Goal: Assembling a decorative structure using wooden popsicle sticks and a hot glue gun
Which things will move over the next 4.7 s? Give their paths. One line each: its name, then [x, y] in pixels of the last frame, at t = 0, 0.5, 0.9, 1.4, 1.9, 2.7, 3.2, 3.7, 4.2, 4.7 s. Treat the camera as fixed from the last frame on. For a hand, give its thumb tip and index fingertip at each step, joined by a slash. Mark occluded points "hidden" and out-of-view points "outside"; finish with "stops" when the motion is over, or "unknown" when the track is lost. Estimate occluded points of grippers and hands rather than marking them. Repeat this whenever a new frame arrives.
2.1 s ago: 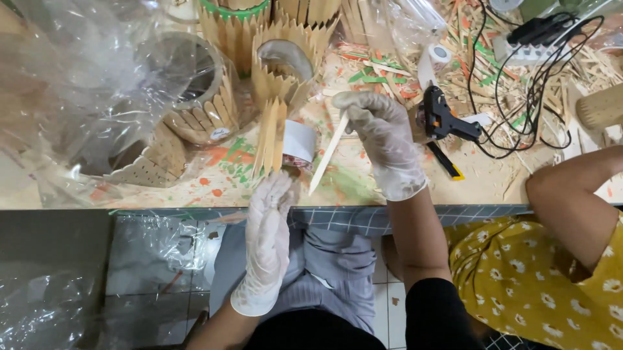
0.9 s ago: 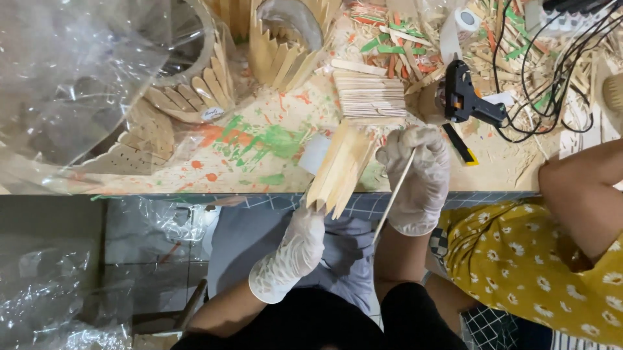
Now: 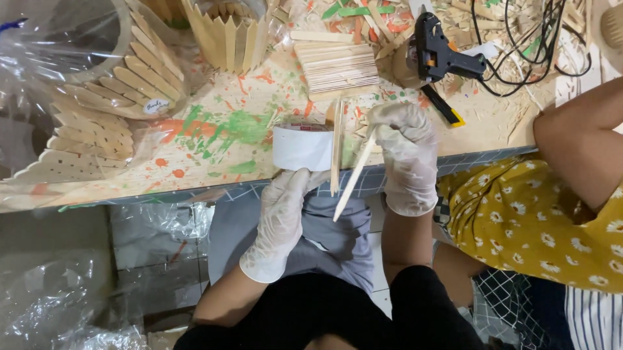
pointed popsicle stick: [354, 176] [329, 155] [331, 154] [331, 152] [332, 155] [332, 157] [330, 156] [328, 155] [327, 154] [323, 159]
left hand: [310, 172]/[316, 158] [310, 171]/[314, 164] [309, 169]/[312, 157] [307, 174]/[307, 157] [308, 171]/[307, 155] [302, 175]/[309, 162] [323, 180]/[315, 166] [324, 171]/[313, 170] [330, 168]/[313, 171] [317, 178]/[303, 175]
right hand: [375, 132]/[378, 116] [335, 113]/[342, 100] [336, 109]/[342, 98] [334, 107]/[339, 97] [335, 112]/[341, 108] [339, 115]/[341, 107] [340, 115]/[341, 107] [340, 113]/[335, 107] [324, 126]/[333, 102] [319, 168]/[327, 76]

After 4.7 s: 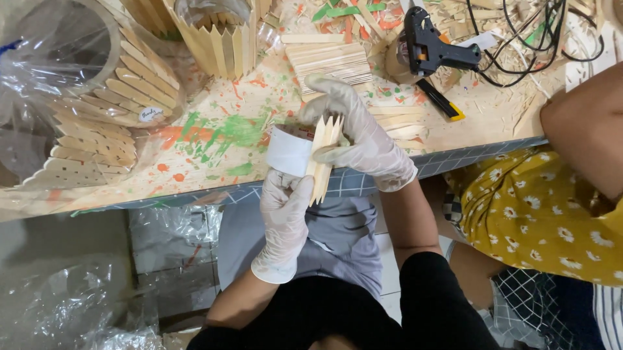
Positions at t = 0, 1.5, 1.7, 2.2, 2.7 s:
tape roll partly covered with popsicle sticks: [304, 153] [267, 116] [266, 115] [275, 117] [275, 117]
pointed popsicle stick: [315, 159] [285, 136] stops
left hand: [312, 179]/[298, 176] [260, 155]/[250, 115] [257, 156]/[245, 117] [231, 177]/[210, 154] [319, 228]/[322, 212]
right hand: [310, 168]/[314, 78] [344, 138]/[335, 51] [356, 149]/[353, 61] [427, 172]/[437, 159] [400, 172]/[408, 160]

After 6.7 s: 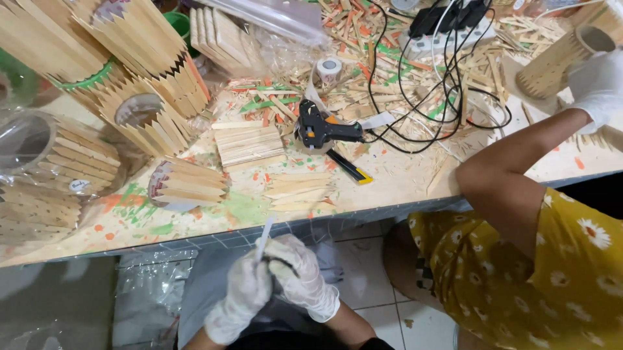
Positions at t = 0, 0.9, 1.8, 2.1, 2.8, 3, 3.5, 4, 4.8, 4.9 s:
pointed popsicle stick: hidden hidden [254, 155] [252, 149] [275, 152] [273, 152] [276, 152] [284, 153] stops
black hot glue gun: [322, 128] [322, 128] [317, 127] [333, 137] [330, 167] [334, 165] [334, 169] [335, 174] [331, 173] [330, 172]
thin white paper strip: [264, 238] [398, 148] hidden hidden [410, 153] stops
left hand: [264, 266]/[265, 257] [276, 213]/[275, 200] [252, 184]/[256, 184] [248, 178]/[256, 181] [266, 181]/[273, 185] stops
right hand: [268, 268]/[262, 247] [371, 176]/[373, 170] [317, 163]/[323, 116] [327, 158]/[324, 124] [347, 184]/[322, 162] [354, 181]/[330, 159] [354, 178]/[327, 163] [358, 174]/[336, 165] [350, 172]/[331, 168] [347, 171]/[329, 169]

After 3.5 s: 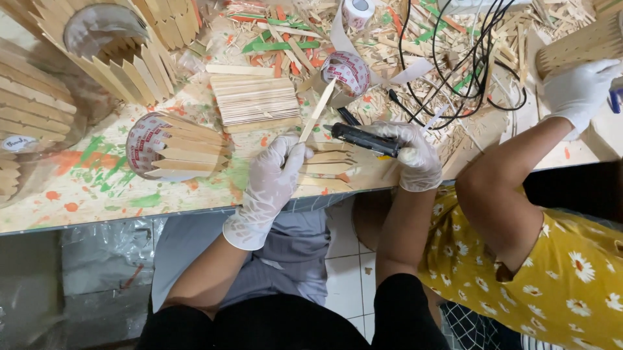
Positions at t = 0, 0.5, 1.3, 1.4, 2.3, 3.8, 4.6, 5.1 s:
tape roll partly covered with popsicle sticks: [175, 147] [175, 147] [175, 147] [175, 147] [175, 147] [175, 147] [185, 186] [225, 211]
pointed popsicle stick: [178, 173] [178, 173] [178, 173] [178, 173] [178, 173] [178, 173] [186, 198] [224, 231]
pointed popsicle stick: [316, 113] [326, 117] [327, 118] [327, 118] [325, 120] [310, 191] [256, 232] [237, 246]
black hot glue gun: [366, 139] [361, 143] [360, 142] [360, 142] [364, 136] [352, 81] stops
left hand: [302, 146]/[308, 151] [307, 148]/[312, 155] [307, 149]/[311, 155] [307, 149]/[312, 155] [304, 150]/[312, 153] [276, 223]/[281, 220] [185, 228]/[175, 226] [217, 254]/[206, 246]
right hand: [405, 161]/[365, 134] [403, 155]/[369, 134] [402, 153]/[368, 140] [402, 154]/[369, 142] [400, 149]/[371, 130] [329, 171]/[333, 157] [290, 207]/[294, 203] [279, 224]/[283, 220]

